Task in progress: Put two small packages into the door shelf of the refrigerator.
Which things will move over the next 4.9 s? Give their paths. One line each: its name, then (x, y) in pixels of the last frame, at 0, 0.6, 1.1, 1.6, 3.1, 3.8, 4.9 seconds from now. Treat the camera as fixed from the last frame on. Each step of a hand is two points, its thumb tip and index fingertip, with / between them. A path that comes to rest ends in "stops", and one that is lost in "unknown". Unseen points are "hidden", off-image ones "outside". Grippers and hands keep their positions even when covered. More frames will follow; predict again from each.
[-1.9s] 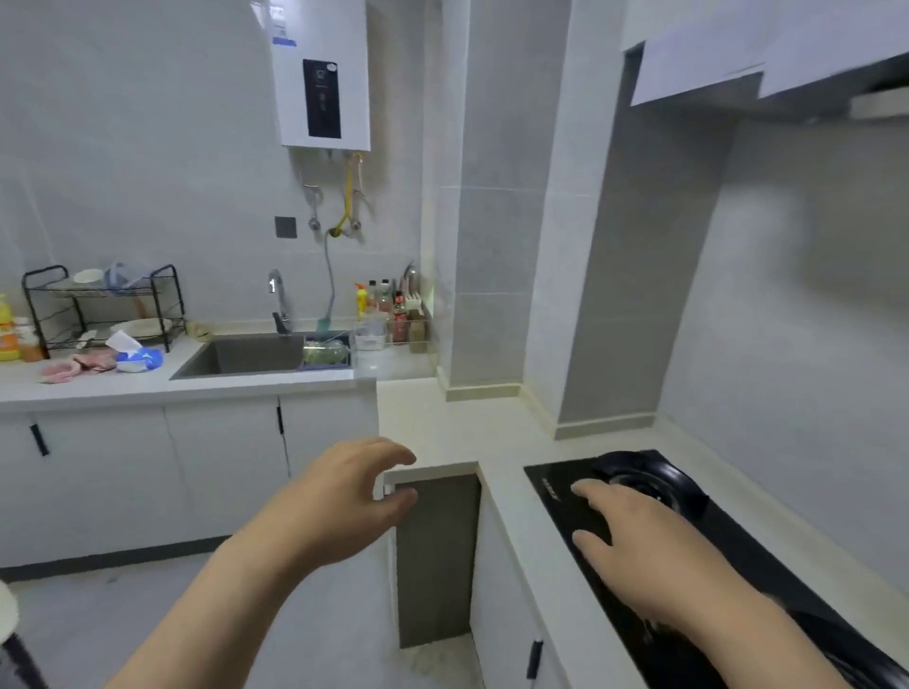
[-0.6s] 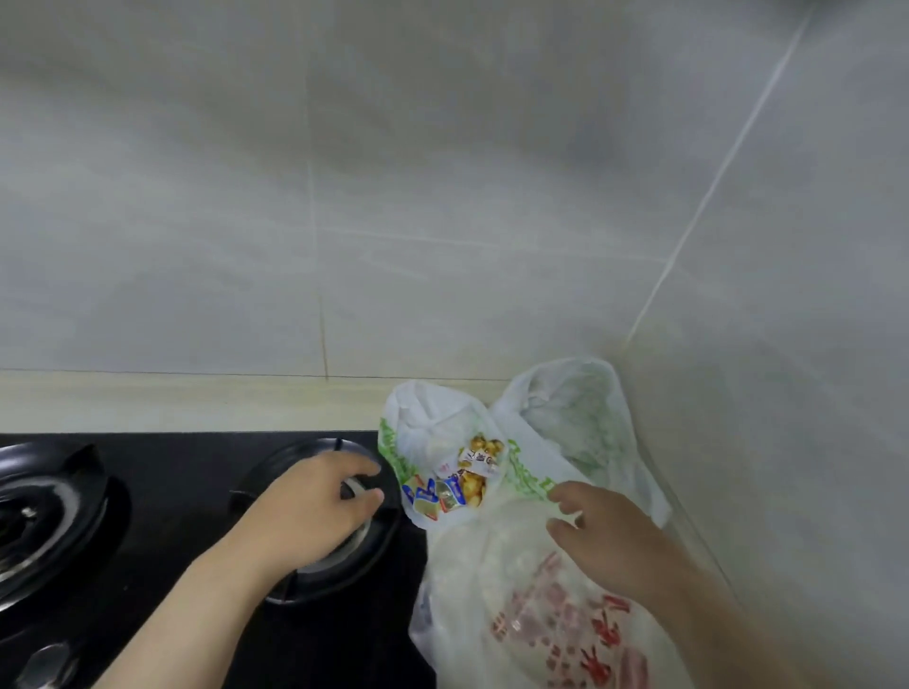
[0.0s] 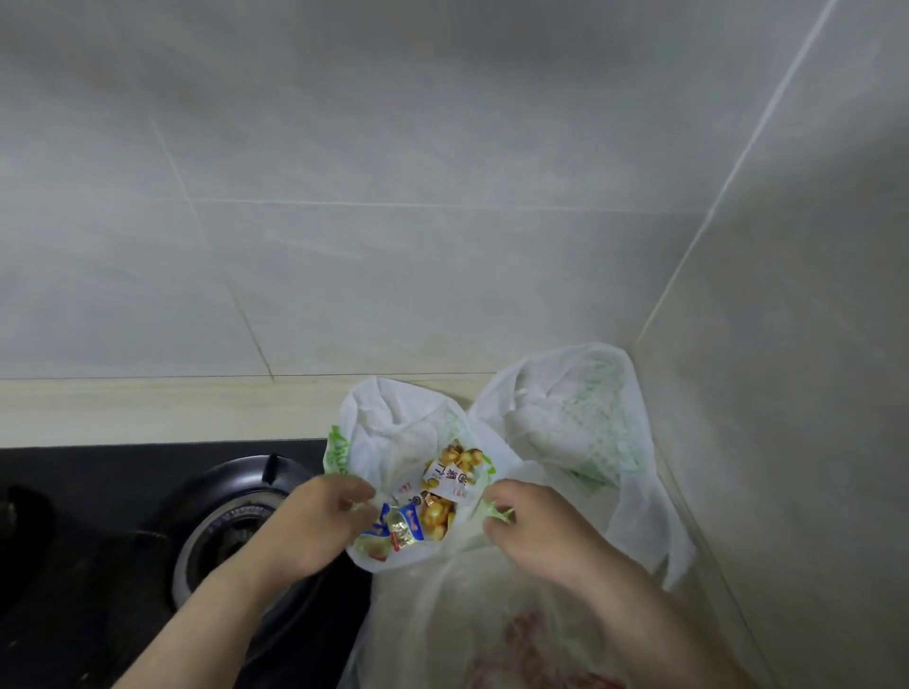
white and yellow snack packet: (435, 514) (438, 519) (435, 521) (409, 457) outside hidden hidden
white and yellow snack packet: (454, 473) (446, 483) (450, 487) (462, 430) outside hidden hidden
left hand: (378, 514)/(379, 513) (442, 496)/(434, 494) (438, 498)/(424, 485) (406, 443)/(403, 443) outside unknown
right hand: (486, 517)/(478, 491) (467, 469)/(433, 451) (470, 488)/(451, 460) (463, 441)/(472, 440) outside unknown

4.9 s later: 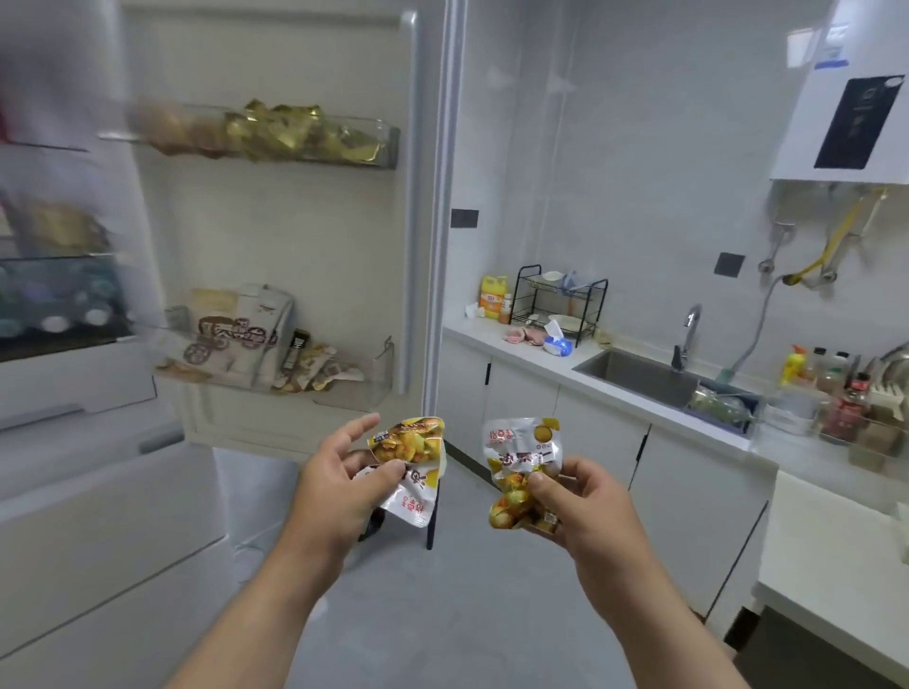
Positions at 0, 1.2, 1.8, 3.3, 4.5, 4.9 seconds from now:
white and yellow snack packet: (411, 469) (313, 337) (304, 349) (342, 382) stops
white and yellow snack packet: (523, 473) (341, 324) (324, 329) (300, 341) stops
left hand: (400, 468)/(384, 417) (298, 319)/(291, 303) (288, 343)/(278, 341) (282, 349)/(270, 352) (294, 345)/(302, 337) (432, 386)/(450, 379)
right hand: (531, 480)/(529, 471) (345, 318)/(356, 296) (332, 325)/(332, 315) (299, 356)/(314, 344) (367, 375)/(362, 363) (522, 431)/(518, 414)

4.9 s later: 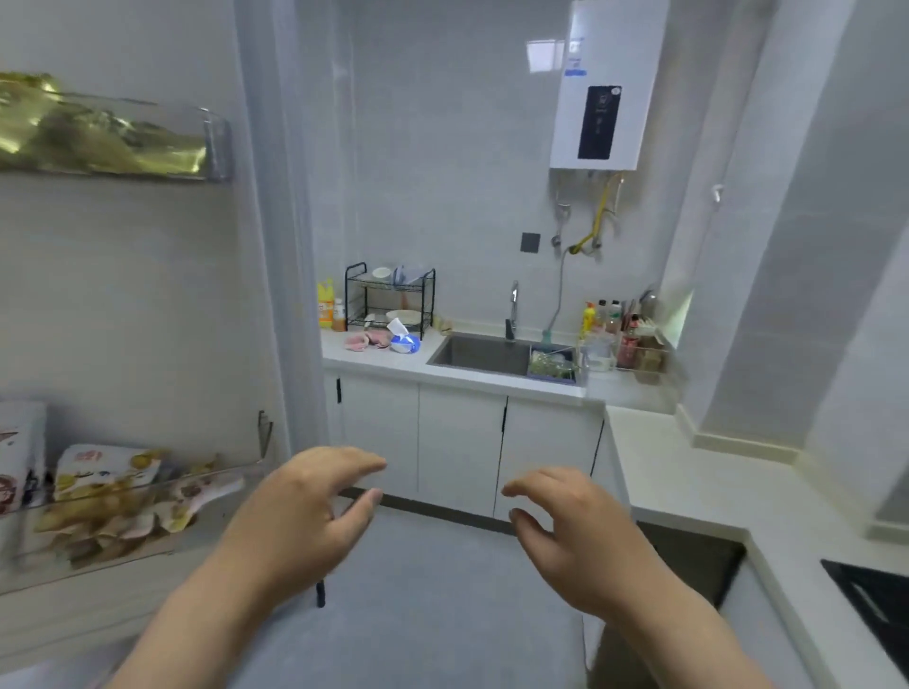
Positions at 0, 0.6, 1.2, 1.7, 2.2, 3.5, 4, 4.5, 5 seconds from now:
left hand: (383, 491)/(391, 464) (823, 604)/(820, 565) outside outside unknown
right hand: (508, 503)/(489, 479) outside outside unknown

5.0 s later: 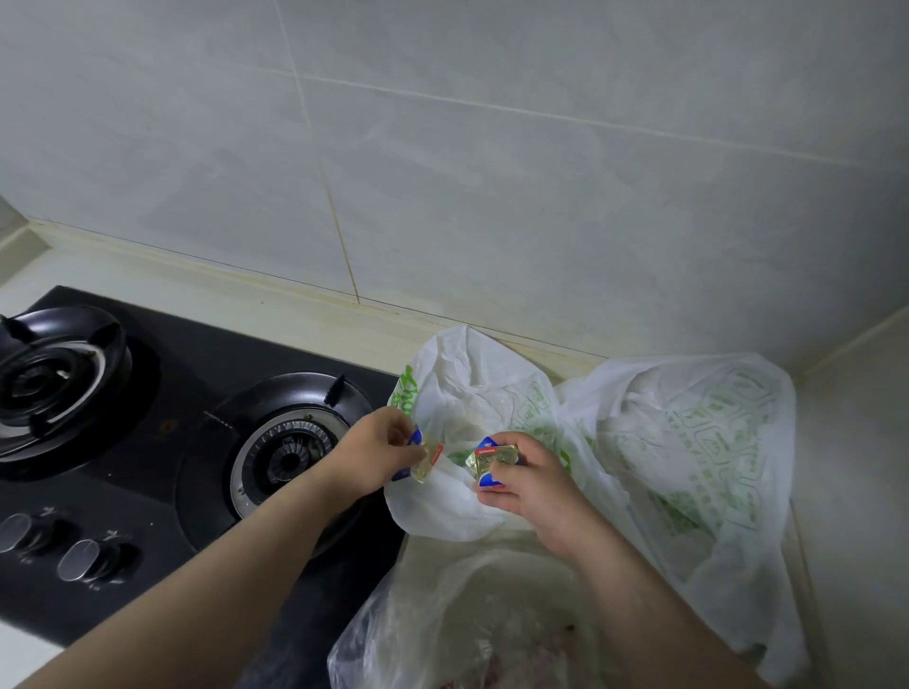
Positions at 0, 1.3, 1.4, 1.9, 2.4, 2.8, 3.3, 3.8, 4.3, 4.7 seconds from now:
small blue and gold packs: (420, 457) (298, 498) (249, 514) outside outside hidden hidden hidden hidden hidden
small blue and gold packs: (493, 462) (371, 516) (335, 524) outside outside hidden hidden hidden hidden hidden
left hand: (423, 453)/(413, 445) (287, 479)/(311, 490) (237, 491)/(261, 499) outside outside unknown
right hand: (493, 470)/(484, 445) (389, 493)/(380, 479) (353, 499)/(349, 480) outside outside unknown

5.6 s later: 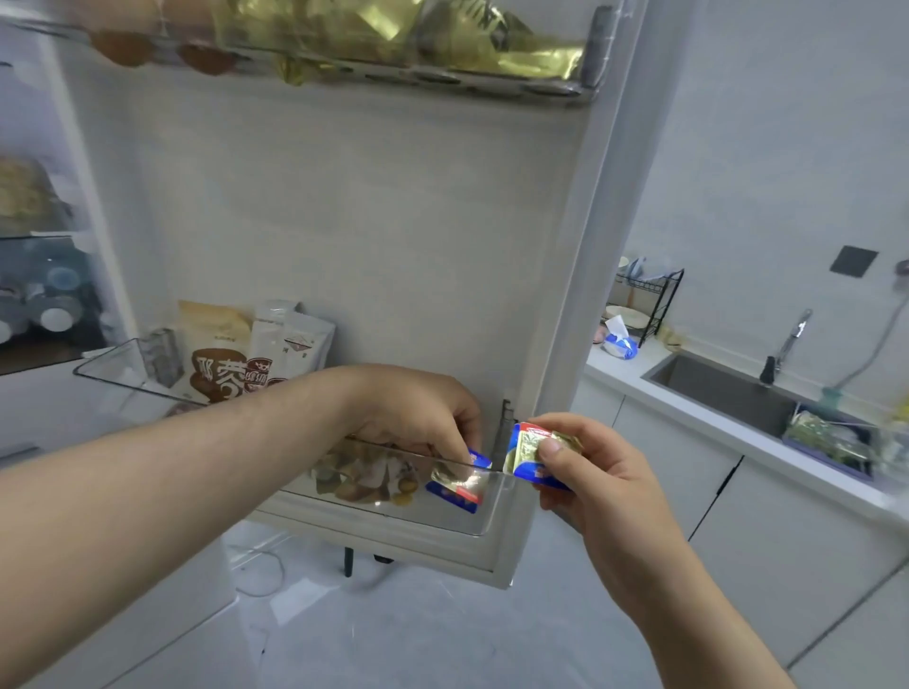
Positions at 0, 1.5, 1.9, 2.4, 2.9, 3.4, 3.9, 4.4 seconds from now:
small blue and gold packs: (459, 480) (447, 534) stops
small blue and gold packs: (540, 455) (506, 454) (483, 447) (472, 449) (456, 498) (448, 512) (449, 512) (463, 562)
left hand: (465, 479)/(467, 466) (476, 418)/(489, 430) (472, 437)/(479, 423) (471, 442)/(469, 426) (458, 483)/(465, 471) (462, 506)/(470, 501) (475, 487)/(479, 489) (459, 503)/(457, 498)
right hand: (536, 444)/(521, 429) (505, 439)/(513, 439) (494, 429)/(491, 433) (508, 435)/(503, 436) (488, 491)/(484, 482) (476, 502)/(471, 496) (478, 499)/(473, 492) (486, 496)/(479, 477)

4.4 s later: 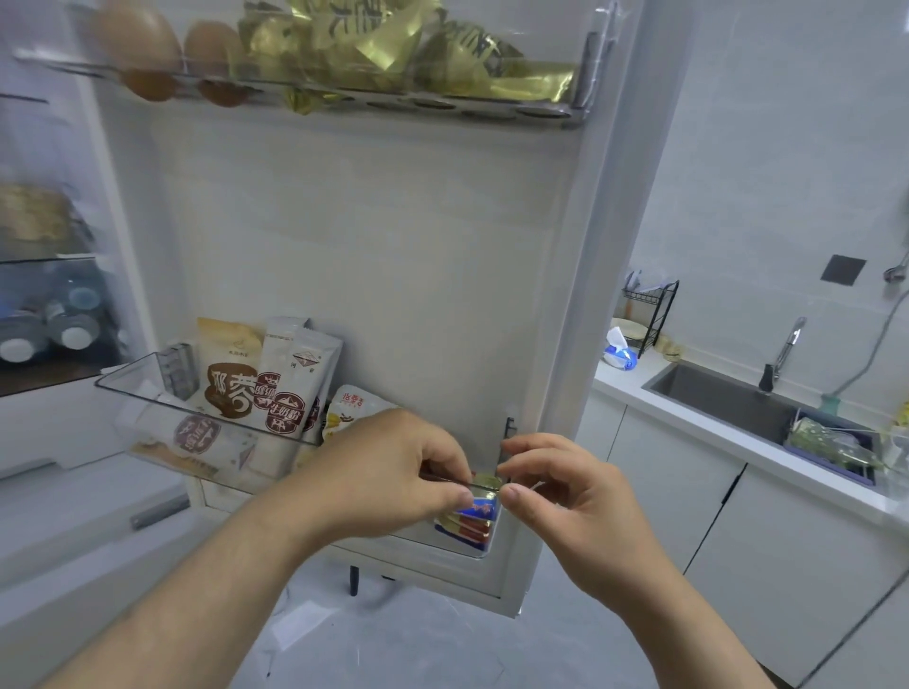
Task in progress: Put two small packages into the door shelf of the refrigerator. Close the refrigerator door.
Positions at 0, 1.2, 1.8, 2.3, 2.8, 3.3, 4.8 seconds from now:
white refrigerator door: (362, 241) (362, 241) (341, 260) (292, 246) (151, 249) outside outside
left hand: (475, 498)/(472, 493) (486, 512)/(466, 510) (421, 571)/(380, 528) outside/(150, 559) unknown
right hand: (500, 490)/(493, 472) (496, 503)/(480, 490) (611, 298)/(645, 196) (562, 407)/(491, 315) unknown

